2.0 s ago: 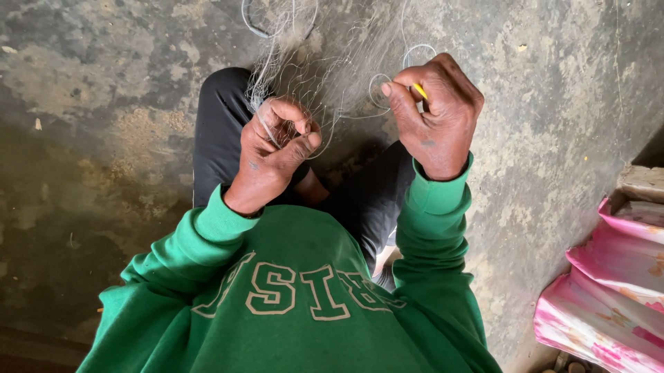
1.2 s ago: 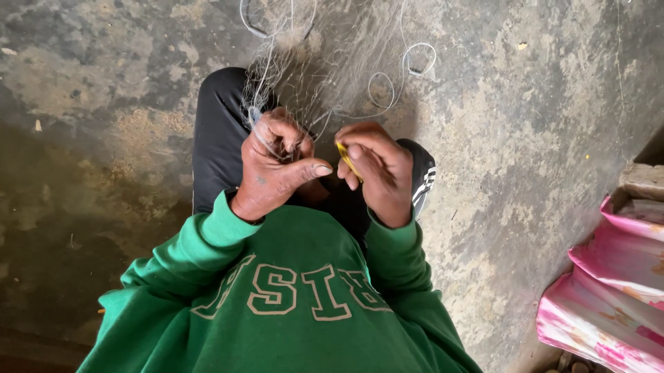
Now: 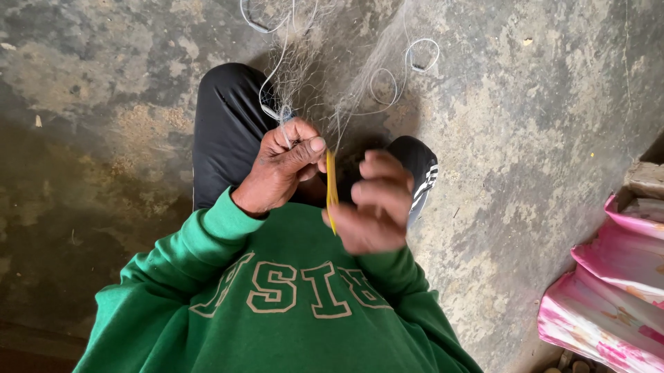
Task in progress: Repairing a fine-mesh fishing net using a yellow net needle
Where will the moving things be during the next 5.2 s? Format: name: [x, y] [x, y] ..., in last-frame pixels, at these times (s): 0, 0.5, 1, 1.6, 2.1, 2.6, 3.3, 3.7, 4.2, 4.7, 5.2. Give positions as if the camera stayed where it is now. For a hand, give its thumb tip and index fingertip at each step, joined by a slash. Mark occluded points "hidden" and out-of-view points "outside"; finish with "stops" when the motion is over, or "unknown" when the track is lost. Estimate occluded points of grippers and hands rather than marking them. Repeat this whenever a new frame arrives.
yellow net needle: [332, 193] [432, 278] [386, 302] [356, 176] [333, 183] [436, 279] [375, 131] [382, 151] [388, 163] [412, 180] [310, 288]
fine-mesh fishing net with weighted cord: [327, 64] [334, 68] [334, 73] [333, 75] [338, 77] [340, 70] [349, 69] [353, 74] [352, 78] [342, 78] [339, 77]
left hand: [320, 141]/[317, 153] [314, 145]/[309, 139] [340, 170]/[309, 165] [327, 181]/[309, 166] [323, 165]/[325, 171] [315, 152]/[313, 147] [302, 182]/[314, 152] [299, 175]/[316, 153] [306, 182]/[321, 159] [329, 190]/[331, 167] [353, 184]/[319, 176]
right hand: [324, 215]/[328, 215] [451, 306]/[460, 303] [372, 317]/[370, 312] [335, 166]/[337, 162] [329, 184]/[333, 171] [472, 287]/[471, 311] [375, 135]/[374, 116] [375, 145]/[380, 146] [375, 152]/[388, 160] [409, 183]/[405, 168] [311, 283]/[304, 268]

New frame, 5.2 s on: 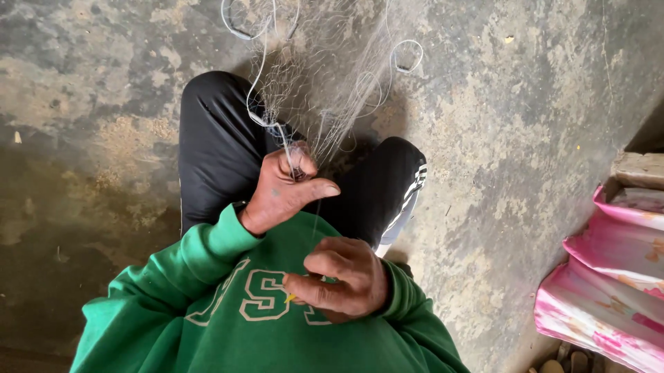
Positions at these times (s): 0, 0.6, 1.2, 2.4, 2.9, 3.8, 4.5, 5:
yellow net needle: [294, 296] [358, 177] [362, 216] [334, 208] [342, 203] [343, 134] [428, 251] [337, 244]
fine-mesh fishing net with weighted cord: [316, 81] [341, 81] [350, 71] [334, 83] [339, 66] [342, 74] [331, 83] [331, 75]
left hand: [336, 188]/[302, 181] [329, 178]/[327, 186] [335, 135]/[336, 155] [327, 148]/[323, 158] [312, 143]/[320, 153] [316, 136]/[337, 165] [312, 151]/[301, 150] [279, 172]/[280, 152]
right hand: [294, 291]/[287, 277] [351, 167]/[357, 172] [363, 211]/[355, 213] [335, 206]/[327, 207] [348, 198]/[323, 198] [357, 141]/[342, 131] [433, 254]/[418, 250] [341, 252]/[327, 248]

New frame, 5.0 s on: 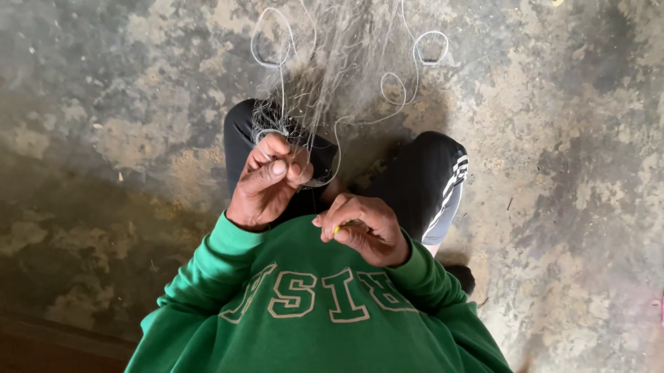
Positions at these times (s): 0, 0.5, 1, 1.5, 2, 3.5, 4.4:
yellow net needle: [338, 228] [352, 228] [340, 218] [359, 167] [354, 167] [345, 180] [367, 201]
fine-mesh fishing net with weighted cord: [320, 75] [310, 71] [316, 74] [324, 84] [333, 85] [317, 91] [320, 90]
left hand: [286, 169]/[286, 151] [284, 174]/[263, 148] [290, 168]/[273, 151] [306, 188]/[294, 172] [319, 188]/[311, 170] [326, 185]/[309, 170] [296, 157]/[303, 155]
right hand: [341, 235]/[330, 233] [354, 232]/[343, 226] [342, 219]/[327, 218] [358, 170]/[359, 147] [345, 168]/[342, 157] [338, 179]/[340, 174] [345, 195]/[341, 183]

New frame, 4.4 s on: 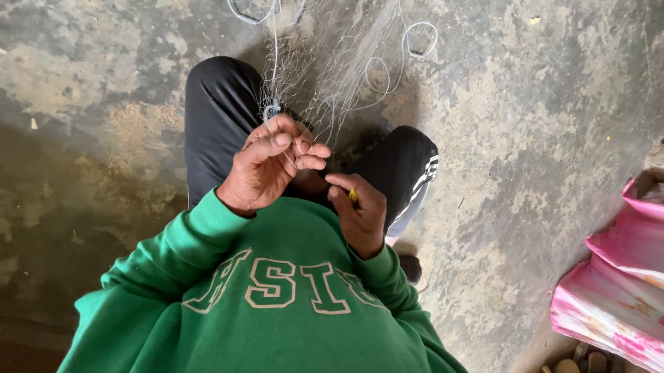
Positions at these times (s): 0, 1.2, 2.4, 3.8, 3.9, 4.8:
yellow net needle: [353, 196] [395, 208] [464, 267] [335, 156] [354, 158] [375, 222]
fine-mesh fishing net with weighted cord: [324, 67] [331, 70] [323, 68] [334, 67] [333, 68] [333, 81]
left hand: [285, 139]/[293, 139] [323, 157]/[327, 172] [323, 158]/[320, 171] [328, 142]/[332, 149] [332, 136]/[333, 143] [293, 135]/[295, 133]
right hand: [331, 187]/[328, 174] [397, 215]/[372, 191] [470, 272]/[453, 267] [331, 152]/[332, 144] [343, 155]/[344, 145] [375, 219]/[372, 218]

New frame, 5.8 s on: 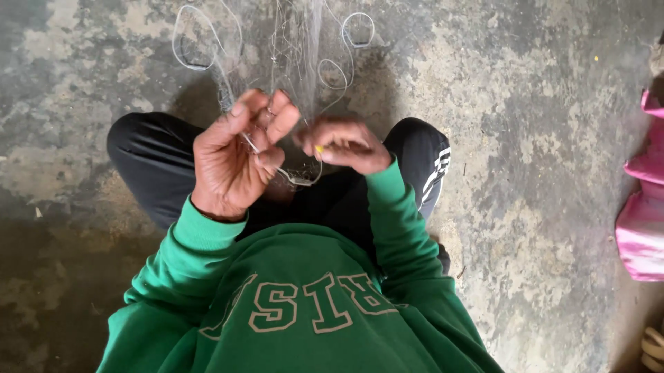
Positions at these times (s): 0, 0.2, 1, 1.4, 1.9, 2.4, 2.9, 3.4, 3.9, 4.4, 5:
yellow net needle: [320, 150] [351, 164] [381, 162] [339, 193] [318, 216] [322, 199] [322, 190] [328, 197] [322, 195] [330, 186] [354, 181]
fine-mesh fishing net with weighted cord: [290, 67] [278, 80] [286, 120] [309, 90] [304, 67] [287, 71] [286, 65] [294, 71] [285, 65] [288, 68] [311, 70]
left hand: [243, 113]/[260, 99] [212, 106]/[220, 93] [194, 139]/[216, 145] [263, 121]/[253, 120] [352, 124]/[346, 116] [197, 88]/[237, 80] [213, 88]/[250, 87] [279, 125]/[261, 81] [247, 104]/[252, 89] [267, 107]/[272, 92] [307, 117]/[310, 106]
right hand: [320, 155]/[316, 159] [351, 166]/[340, 173] [387, 157]/[377, 159] [336, 198]/[331, 195] [314, 220]/[310, 218] [323, 204]/[317, 204] [324, 196]/[318, 193] [327, 201]/[322, 201] [321, 201]/[319, 200] [330, 191]/[325, 190] [352, 186]/[349, 183]

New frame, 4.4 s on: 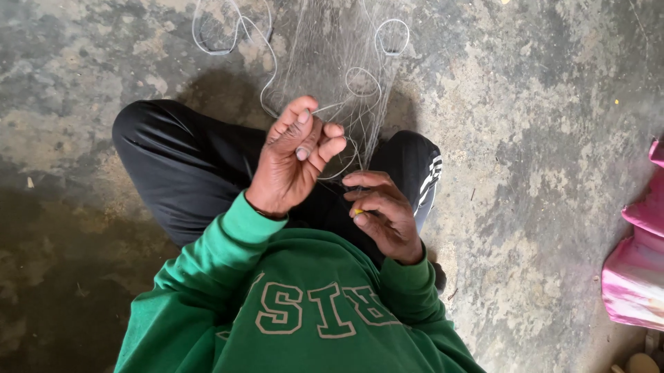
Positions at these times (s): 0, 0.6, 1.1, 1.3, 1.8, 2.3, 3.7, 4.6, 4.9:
yellow net needle: [359, 211] [383, 209] [394, 310] [357, 317] [374, 137] [356, 129] [261, 287] [347, 152] [357, 154]
fine-mesh fishing net with weighted cord: [337, 81] [360, 86] [343, 66] [343, 65] [328, 60] [327, 62] [335, 58] [334, 69] [339, 69]
left hand: [305, 118]/[315, 103] [346, 134]/[352, 124] [332, 133]/[338, 124] [323, 139]/[323, 136] [312, 159]/[302, 155] [317, 162]/[308, 158] [326, 155]/[314, 124] [319, 141]/[326, 138] [325, 141]/[332, 136]
right hand: [359, 218]/[351, 214] [382, 215]/[377, 209] [395, 294]/[372, 297] [358, 313]/[343, 309] [383, 135]/[375, 137] [364, 125]/[363, 133] [259, 278]/[269, 268] [351, 150]/[351, 150] [351, 148]/[355, 150]

